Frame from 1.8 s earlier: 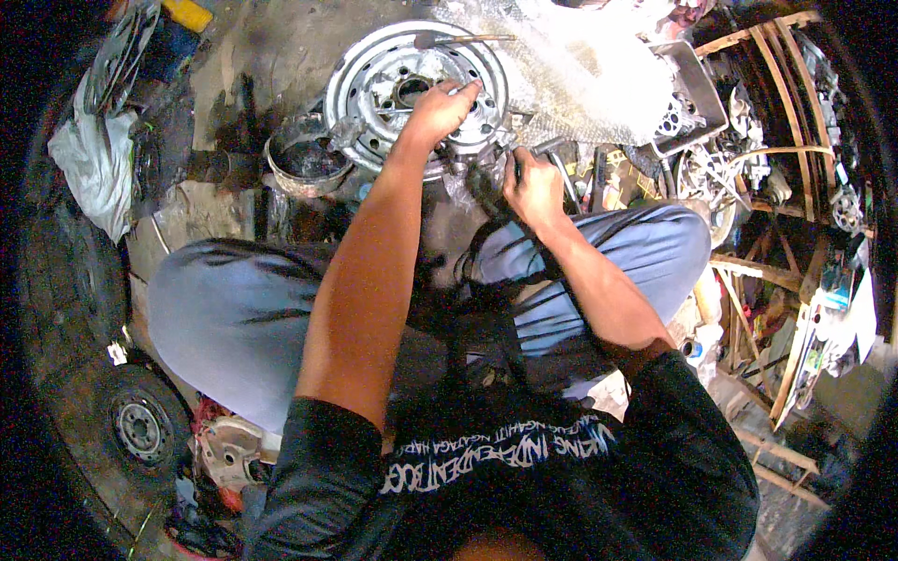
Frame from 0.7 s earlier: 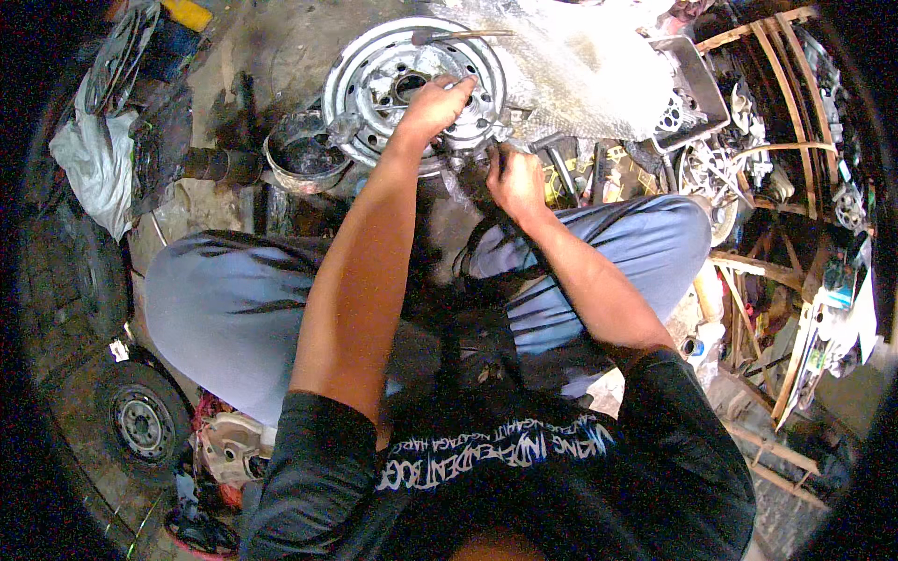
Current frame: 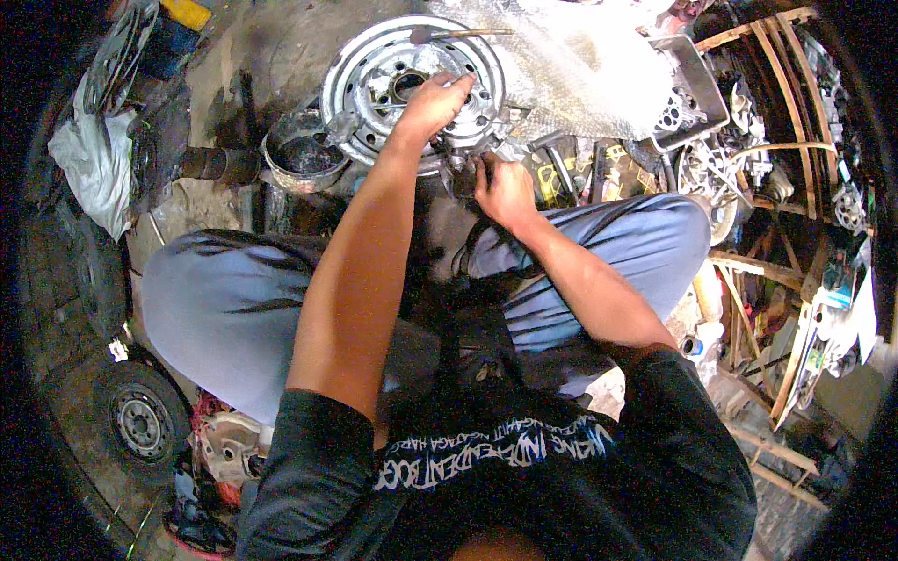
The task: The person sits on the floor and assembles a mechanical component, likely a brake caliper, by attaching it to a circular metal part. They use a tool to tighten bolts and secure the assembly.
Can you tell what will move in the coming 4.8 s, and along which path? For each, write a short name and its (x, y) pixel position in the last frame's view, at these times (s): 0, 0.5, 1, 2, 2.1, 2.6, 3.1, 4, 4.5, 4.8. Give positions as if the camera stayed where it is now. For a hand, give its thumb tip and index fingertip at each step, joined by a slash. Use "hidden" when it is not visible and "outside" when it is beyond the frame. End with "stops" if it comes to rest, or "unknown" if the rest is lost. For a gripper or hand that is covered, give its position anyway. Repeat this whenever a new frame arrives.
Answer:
gray cast metal housing: (464, 126) (468, 123) (469, 123) (472, 120) (473, 117) (471, 118) (473, 118) (476, 123) (459, 123) (437, 128)
small dark hand tool: (483, 161) (494, 154) (516, 143) (494, 142) (496, 136) (467, 131) (456, 133) (565, 99) stops
left hand: (473, 75)/(449, 79) (474, 76)/(449, 78) (474, 77)/(450, 82) (492, 76)/(456, 84) (493, 76)/(457, 84) (492, 83)/(464, 81) (493, 81)/(462, 81) (507, 120)/(485, 74) (481, 107)/(462, 84) (455, 111)/(431, 96)
right hand: (480, 166)/(487, 169) (491, 157)/(499, 159) (515, 155)/(519, 150) (490, 148)/(497, 144) (489, 142)/(496, 141) (469, 138)/(477, 135) (462, 137)/(470, 135) (557, 93)/(557, 105) (558, 90)/(557, 103) (557, 85)/(553, 99)

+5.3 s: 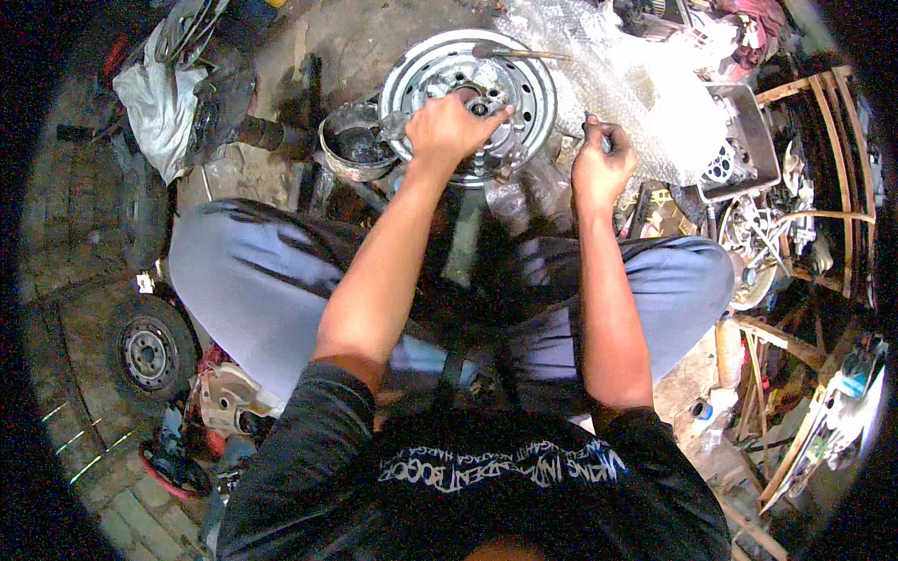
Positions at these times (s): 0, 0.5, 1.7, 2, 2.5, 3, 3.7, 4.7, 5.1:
gray cast metal housing: (484, 132) (494, 120) (504, 124) stops
small dark hand tool: (598, 129) (556, 142) (527, 146) (526, 137) (527, 139) (528, 143) (522, 148) (554, 142) (535, 146)
left hand: (514, 114)/(472, 101) (513, 88)/(477, 73) (513, 81)/(484, 82) (500, 75)/(473, 82) (502, 72)/(474, 84) (500, 78)/(472, 82) stops
right hand: (590, 119)/(591, 128) (548, 144)/(552, 141) (510, 147)/(515, 150) (513, 137)/(519, 140) (510, 143)/(516, 142) (511, 140)/(516, 143) (509, 143)/(515, 146) (548, 142)/(552, 143) (530, 147)/(536, 149)

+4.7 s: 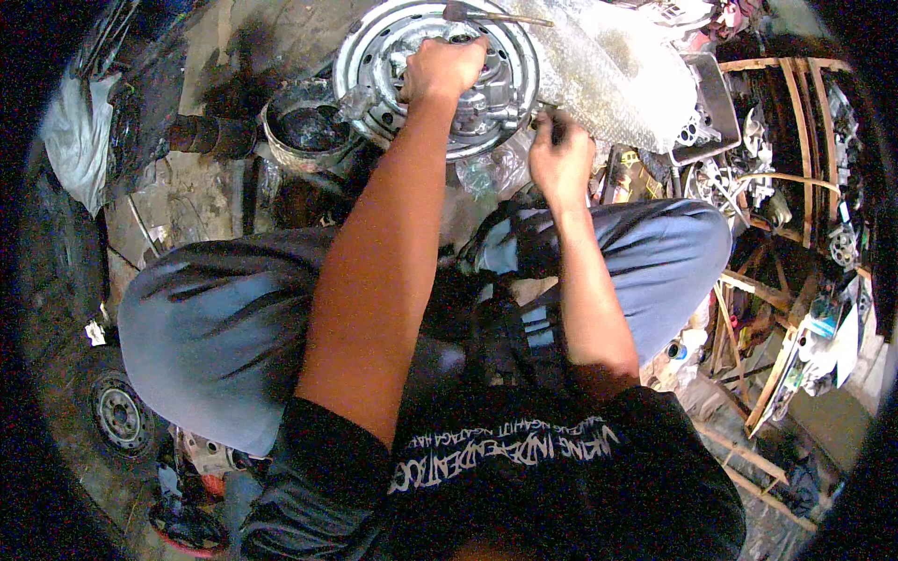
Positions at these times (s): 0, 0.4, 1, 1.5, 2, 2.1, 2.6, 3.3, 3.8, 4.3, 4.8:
small dark hand tool: (549, 116) (525, 120) (550, 88) (525, 95) (518, 89) (517, 89) (532, 94) (516, 99) (534, 99) (525, 97) (525, 102)
right hand: (545, 117)/(545, 117) (522, 122)/(524, 122) (559, 107)/(554, 90) (546, 110)/(526, 90) (543, 110)/(520, 88) (542, 110)/(520, 88) (535, 101)/(532, 94) (526, 110)/(521, 97) stops

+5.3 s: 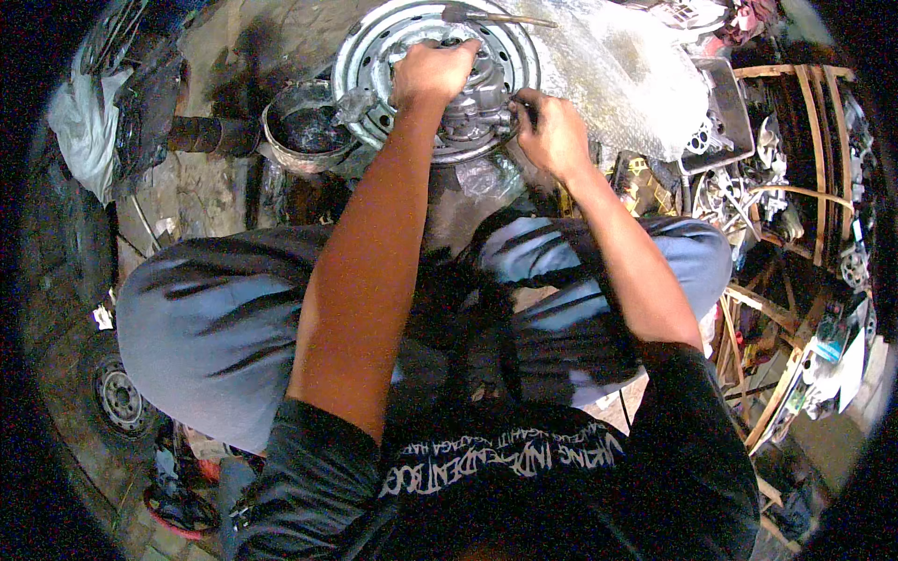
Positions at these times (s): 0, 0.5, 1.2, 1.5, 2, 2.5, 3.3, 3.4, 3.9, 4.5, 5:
small dark hand tool: (518, 102) (543, 92) (520, 95) (521, 67) (517, 75) (517, 82) (508, 85) (500, 94) (500, 107) (505, 112) (521, 120)
right hand: (519, 110)/(518, 102) (537, 97)/(538, 89) (525, 107)/(526, 97) (518, 77)/(524, 69) (514, 83)/(514, 76) (511, 90)/(511, 82) (507, 98)/(510, 90) (502, 101)/(506, 97) (505, 127)/(501, 104) (510, 134)/(510, 107) (511, 130)/(520, 119)

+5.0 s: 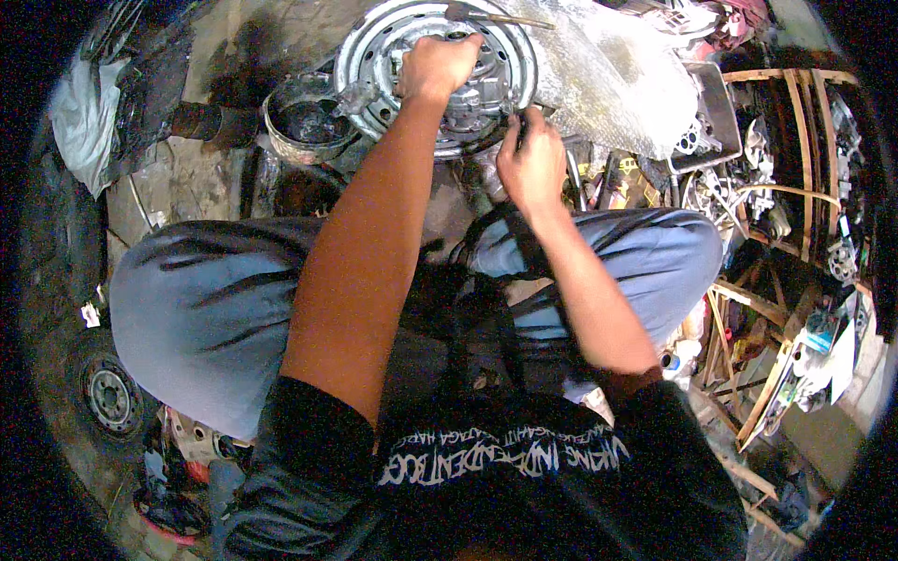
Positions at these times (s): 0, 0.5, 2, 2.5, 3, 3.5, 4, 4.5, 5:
small dark hand tool: (519, 116) (495, 122) (496, 115) (493, 118) (498, 112) (496, 112) (496, 120) (508, 110) (505, 103)
right hand: (509, 125)/(518, 116) (492, 123)/(501, 120) (491, 119)/(497, 120) (487, 121)/(493, 122) (495, 111)/(499, 116) (496, 112)/(499, 118) (491, 116)/(496, 119) (499, 111)/(503, 117) (490, 110)/(500, 123)

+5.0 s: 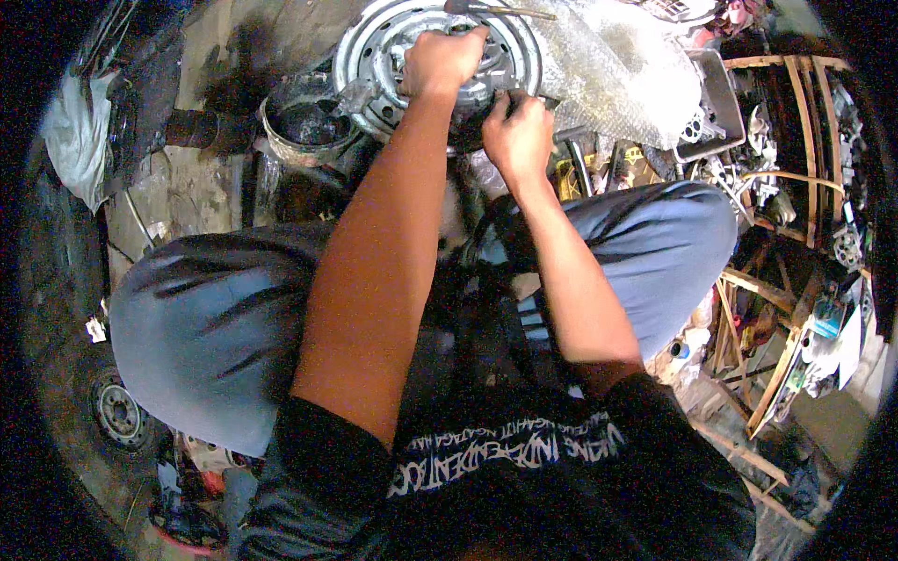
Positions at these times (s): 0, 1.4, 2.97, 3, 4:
small dark hand tool: (509, 97) (522, 102) (495, 145) (490, 142) (493, 129)
right hand: (495, 104)/(505, 117) (509, 108)/(516, 123) (487, 146)/(497, 150) (486, 147)/(495, 149) (492, 128)/(496, 123)

